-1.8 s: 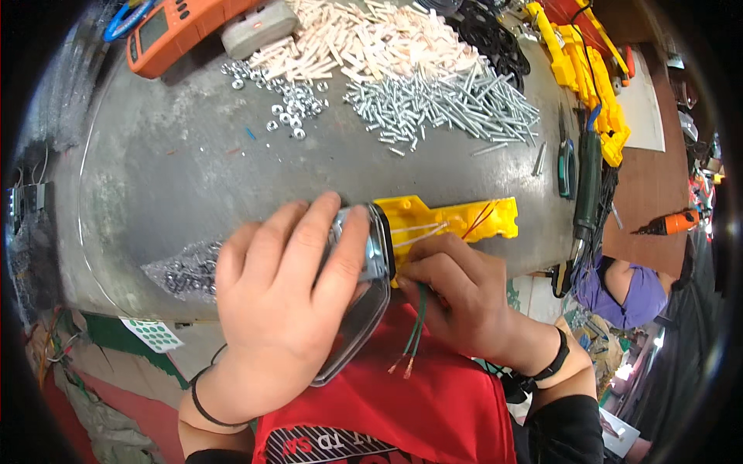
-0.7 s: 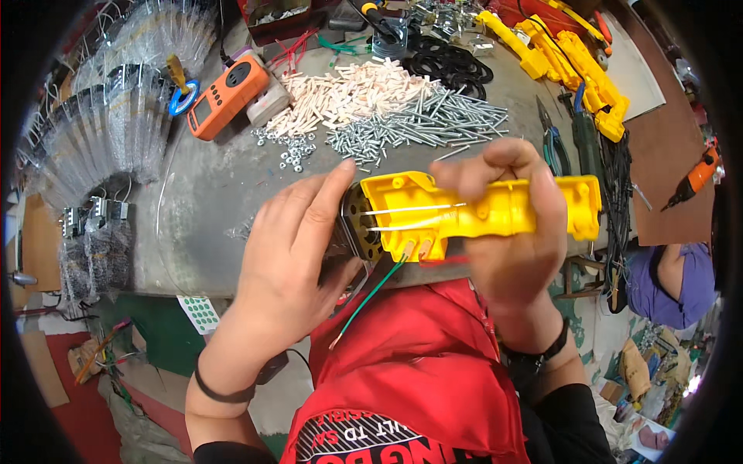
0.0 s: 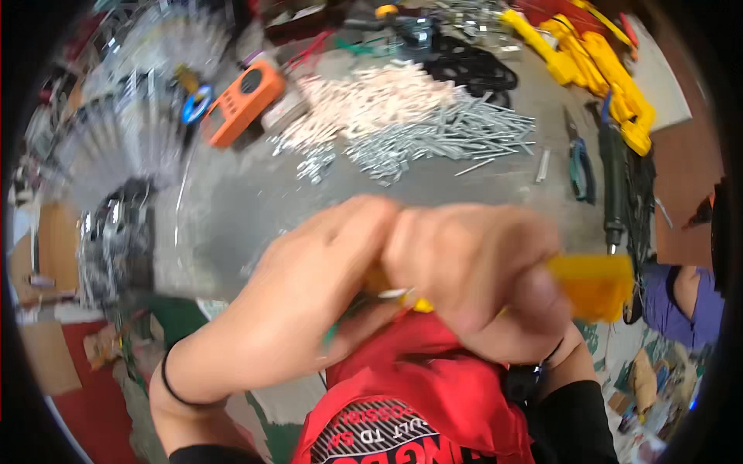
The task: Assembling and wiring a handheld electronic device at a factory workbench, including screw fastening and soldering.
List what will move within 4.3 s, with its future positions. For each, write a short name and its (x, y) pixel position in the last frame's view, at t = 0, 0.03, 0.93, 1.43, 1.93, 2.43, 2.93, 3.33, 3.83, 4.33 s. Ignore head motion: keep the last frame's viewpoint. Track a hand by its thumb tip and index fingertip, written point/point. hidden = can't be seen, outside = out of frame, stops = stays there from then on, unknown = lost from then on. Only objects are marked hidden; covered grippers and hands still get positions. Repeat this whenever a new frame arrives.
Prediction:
yellow-handled tool with bubble-wrapped metal head: (406, 290) (418, 293) (333, 249) (299, 244) (413, 242) (401, 256) (401, 254) (401, 259) (405, 241) (435, 229)
left hand: (389, 312)/(407, 228) (389, 317)/(407, 237) (355, 349)/(353, 277) (362, 322)/(338, 287) (424, 261)/(439, 216) (401, 229)/(401, 221) (399, 229)/(399, 227) (394, 225)/(393, 221) (411, 247)/(424, 206) (428, 259)/(431, 246)
right hand: (579, 269)/(485, 316) (572, 290)/(485, 326) (393, 446)/(399, 412) (404, 346)/(404, 337) (484, 288)/(462, 265) (431, 261)/(433, 256) (417, 264)/(418, 256) (426, 288)/(423, 287) (437, 247)/(433, 234) (462, 255)/(463, 251)

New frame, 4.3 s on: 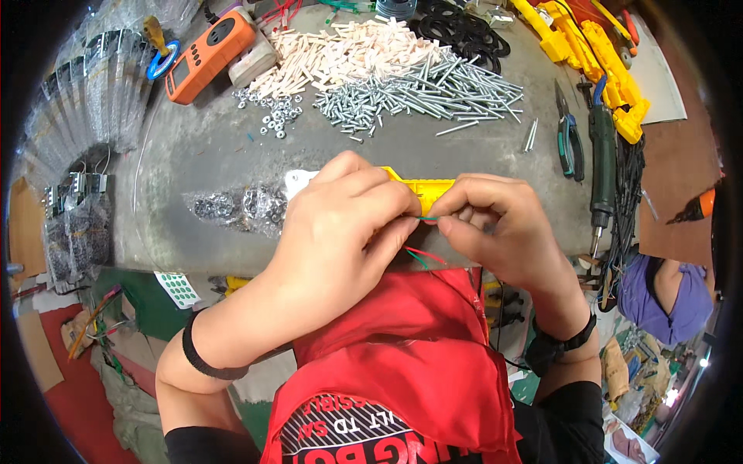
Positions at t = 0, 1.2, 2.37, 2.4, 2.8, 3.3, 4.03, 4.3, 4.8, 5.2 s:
yellow-handled tool with bubble-wrapped metal head: (412, 193) (387, 203) (392, 206) (391, 205) (389, 209) (401, 217) (384, 217) (390, 215) (383, 210) (408, 199)
left hand: (403, 226)/(408, 211) (374, 206)/(375, 195) (373, 209)/(374, 199) (374, 212)/(375, 200) (374, 207)/(372, 195) (375, 207)/(377, 192) (367, 192)/(367, 185) (371, 194)/(373, 183) (370, 216)/(376, 192) (383, 258)/(394, 245)
right hand: (442, 223)/(444, 220) (418, 205)/(416, 193) (405, 199)/(408, 222) (405, 202)/(410, 218) (403, 214)/(413, 208) (409, 204)/(416, 204) (414, 237)/(401, 229) (417, 245)/(401, 234) (404, 253)/(417, 237) (463, 206)/(461, 200)

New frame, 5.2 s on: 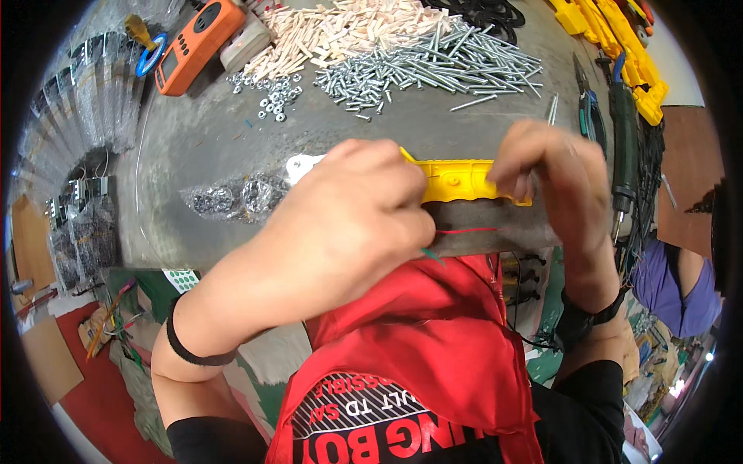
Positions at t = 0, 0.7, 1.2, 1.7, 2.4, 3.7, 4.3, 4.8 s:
yellow-handled tool with bubble-wrapped metal head: (424, 181) (397, 198) (407, 193) (410, 202) (397, 184) (346, 171) stops
white plastic cord tie: hidden hidden hidden hidden hidden (698, 206) (708, 243) (713, 277)
left hand: (398, 248)/(409, 234) (385, 173)/(376, 160) (399, 162)/(392, 156) (393, 172)/(398, 157) (391, 180)/(393, 166) (295, 197)/(293, 117) (265, 212)/(249, 141) (321, 260)/(335, 215)
right hand: (485, 192)/(483, 184) (448, 193)/(448, 181) (439, 167)/(436, 150) (429, 157)/(422, 173) (424, 164)/(430, 146) (562, 102)/(562, 103) (660, 170)/(673, 166) unknown

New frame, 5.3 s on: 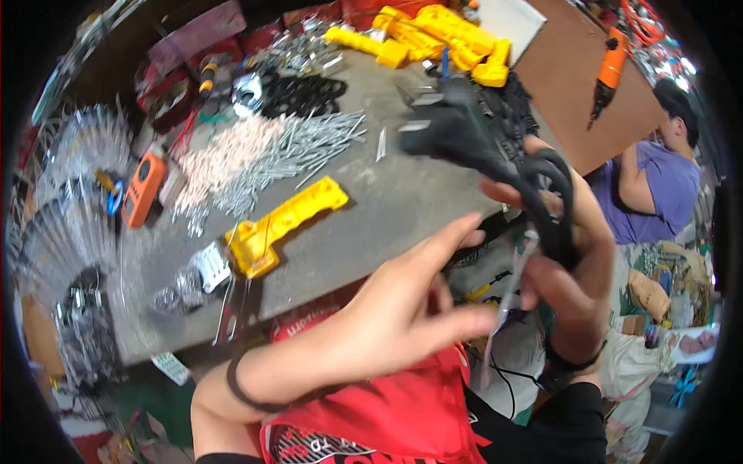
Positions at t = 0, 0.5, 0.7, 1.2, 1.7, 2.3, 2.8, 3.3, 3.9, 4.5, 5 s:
black power cord with plug: (536, 186) (465, 207) (579, 192) (488, 131) (412, 208) (381, 174) (373, 155) (364, 158) (385, 163) (387, 184) (346, 173)
white plastic cord tie: (511, 290) (461, 350) (413, 222) hidden hidden hidden hidden hidden hidden hidden hidden
left hand: (474, 305)/(474, 232) (468, 260)/(465, 253) (422, 226)/(420, 230) (456, 342)/(466, 292) (338, 293)/(337, 287) (320, 318)/(308, 309) (196, 195)/(196, 188) (214, 189)/(211, 185) (212, 214)/(210, 206) (250, 284)/(255, 254) (249, 263)/(245, 253)
right hand: (547, 266)/(541, 147) (496, 271)/(473, 166) (595, 231)/(602, 160) (498, 128)/(467, 107) (407, 165)/(413, 118) (368, 299)/(355, 286) (333, 232)/(327, 231) (306, 224)/(305, 222) (298, 236)/(297, 235) (280, 280)/(294, 276) (282, 264)/(283, 260)

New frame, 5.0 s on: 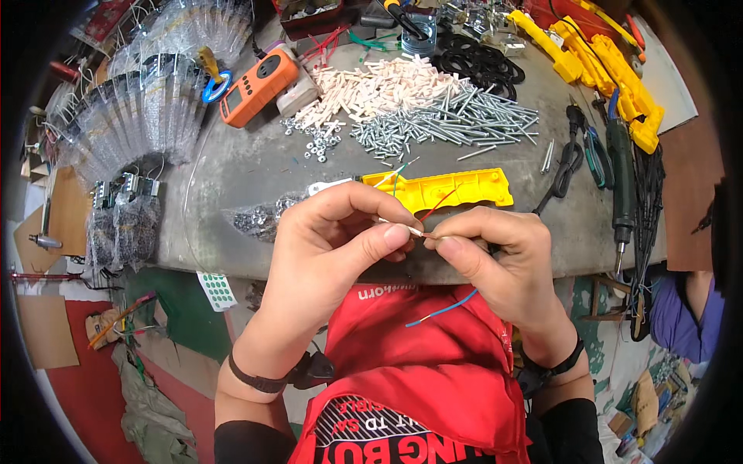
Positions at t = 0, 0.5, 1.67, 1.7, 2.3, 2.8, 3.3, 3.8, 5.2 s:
yellow-handled tool with bubble-wrapped metal head: (362, 191) (362, 191) (362, 191) (362, 191) (362, 191) (362, 191) (362, 191) (388, 205) (394, 205)
black power cord with plug: (557, 186) (553, 182) (560, 191) (562, 192) (550, 188) (549, 188) (541, 180) (559, 165) (529, 148)
small cream insulating sleeve: (404, 227) (402, 234) hidden hidden (423, 263) (432, 268) hidden hidden hidden
left hand: (405, 232)/(399, 216) (408, 244)/(406, 235) (457, 267)/(456, 262) (459, 267)/(459, 262) (440, 274)/(442, 267) (428, 280)/(426, 264) (403, 267)/(427, 256) (408, 185)/(405, 175) (401, 183)/(405, 166)
right hand: (436, 245)/(436, 240) (440, 247)/(447, 252) (490, 276)/(500, 271) (488, 277)/(498, 273) (469, 277)/(472, 268) (475, 275)/(473, 266) (452, 277)/(459, 270) (450, 173)/(451, 180) (427, 175)/(431, 178)

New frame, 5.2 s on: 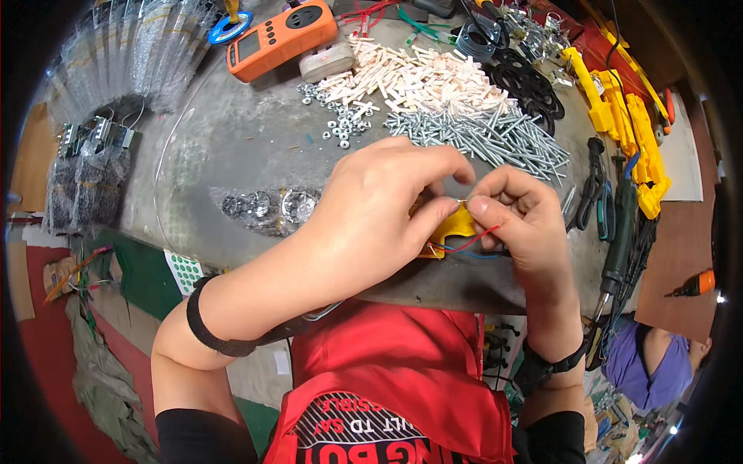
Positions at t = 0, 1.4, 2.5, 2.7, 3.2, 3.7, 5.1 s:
yellow-handled tool with bubble-wrapped metal head: (430, 226) (444, 231) (396, 216) stops
black power cord with plug: (584, 209) (585, 207) (587, 223) (586, 223) (581, 232) (592, 240) (586, 230)
left hand: (441, 201)/(451, 184) (445, 204)/(450, 196) (436, 199)/(446, 189) (458, 280)/(482, 262) (469, 275)/(487, 267) (471, 283)/(485, 266) (468, 272)/(481, 267)
right hand: (471, 200)/(470, 201) (467, 213)/(463, 224) (490, 274)/(498, 265) (516, 272)/(519, 264) (544, 279)/(546, 277) (525, 297)/(529, 291) (506, 295)/(522, 287)

